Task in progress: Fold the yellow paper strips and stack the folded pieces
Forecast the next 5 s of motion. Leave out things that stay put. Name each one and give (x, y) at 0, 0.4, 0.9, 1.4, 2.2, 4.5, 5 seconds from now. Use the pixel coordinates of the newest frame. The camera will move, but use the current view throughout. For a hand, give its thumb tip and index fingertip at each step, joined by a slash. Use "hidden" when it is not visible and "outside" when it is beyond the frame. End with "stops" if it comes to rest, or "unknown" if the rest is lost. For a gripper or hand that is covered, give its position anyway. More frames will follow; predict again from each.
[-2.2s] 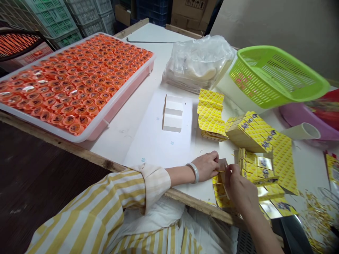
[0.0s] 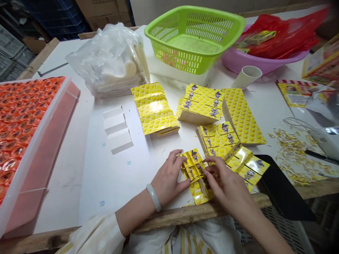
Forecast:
yellow printed divider card, white back: (247, 166) (247, 166) (247, 166) (247, 166) (247, 166) outside (222, 207)
left hand: (189, 179)/(191, 162) (192, 169)/(192, 167) (195, 182)/(195, 173) (197, 180)/(197, 176) (187, 174)/(175, 152) unknown
right hand: (207, 170)/(203, 162) (202, 166)/(196, 162) (213, 182)/(204, 170) (208, 182)/(201, 178) (210, 179)/(204, 178) outside/(311, 208) (233, 223)/(213, 176)

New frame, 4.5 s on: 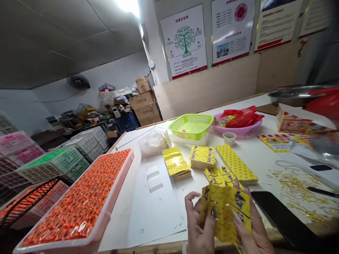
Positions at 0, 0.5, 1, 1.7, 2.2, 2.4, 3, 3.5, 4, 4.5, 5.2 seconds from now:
yellow patterned paper strip, white back: (154, 178) (154, 178) (152, 170) (172, 194) (168, 187) (170, 188) (206, 203) (207, 204) (205, 203) (203, 205) (206, 211)
yellow printed divider card, white back: (226, 212) (219, 213) (231, 213) (247, 214) (233, 211) (234, 212) (220, 196) (210, 192) (211, 195) (209, 193) (209, 198)
right hand: (237, 213)/(240, 190) (214, 206)/(209, 192) unknown

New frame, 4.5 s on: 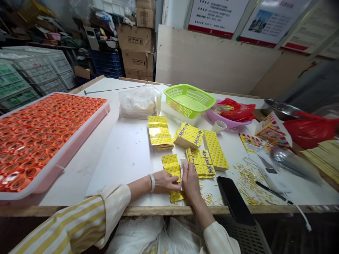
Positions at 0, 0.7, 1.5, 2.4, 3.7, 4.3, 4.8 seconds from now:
yellow patterned paper strip, white back: (173, 176) (174, 180) (176, 174) (172, 177) (172, 180) (171, 188) (168, 186)
yellow printed divider card, white back: (184, 169) (181, 172) (180, 168) (182, 171) (181, 173) (181, 173) (179, 174)
left hand: (174, 184)/(177, 188) (174, 165)/(174, 161) (173, 159)/(175, 162) (169, 178)/(168, 161) (178, 172)/(176, 170) (178, 175)/(177, 176) (174, 177)/(174, 177)
right hand: (186, 167)/(183, 168) (183, 168)/(181, 170) (181, 170)/(177, 168) (185, 168)/(181, 168) (182, 171)/(184, 171) (180, 171)/(183, 173) (180, 176)/(180, 173)

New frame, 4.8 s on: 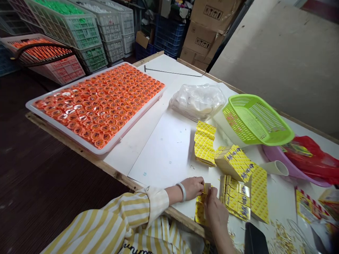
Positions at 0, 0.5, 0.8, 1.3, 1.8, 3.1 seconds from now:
yellow printed divider card, white back: (207, 194) (209, 205) (208, 206) (209, 202) stops
left hand: (203, 194)/(202, 194) (203, 191)/(214, 188) (201, 192)/(213, 189) (204, 198)/(218, 191) (210, 213)/(210, 197) (206, 210)/(212, 197)
right hand: (209, 197)/(209, 194) (210, 201)/(224, 198) (211, 212)/(220, 216) (205, 215)/(200, 215) (216, 218)/(214, 203) (214, 214)/(209, 210)

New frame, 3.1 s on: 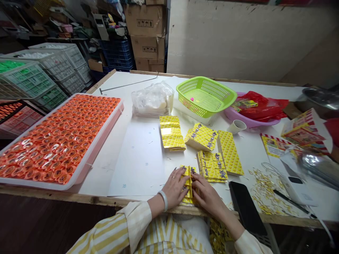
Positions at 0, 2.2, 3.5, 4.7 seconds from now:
yellow patterned paper strip: (172, 132) (179, 163) (188, 192) (182, 185)
left hand: (188, 189)/(189, 175) (177, 167)/(171, 172) (180, 193)/(174, 200) (175, 188)/(171, 194)
right hand: (195, 189)/(191, 188) (262, 208)/(275, 200) (184, 192)/(178, 195) (184, 187)/(181, 183)

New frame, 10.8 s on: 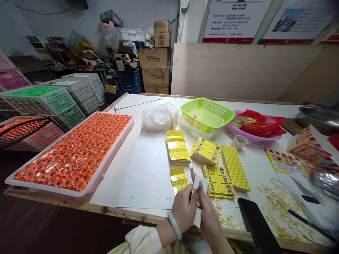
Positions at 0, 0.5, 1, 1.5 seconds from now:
yellow patterned paper strip: (179, 181) (184, 198) (186, 189) (184, 190)
yellow printed divider card, white back: (199, 198) (210, 193) (199, 186) (192, 187)
left hand: (195, 187)/(196, 195) (196, 201)/(189, 186) (192, 195)/(188, 196) (190, 198)/(189, 196)
right hand: (201, 184)/(191, 178) (208, 189)/(208, 192) (199, 183)/(200, 186) (194, 185)/(195, 186)

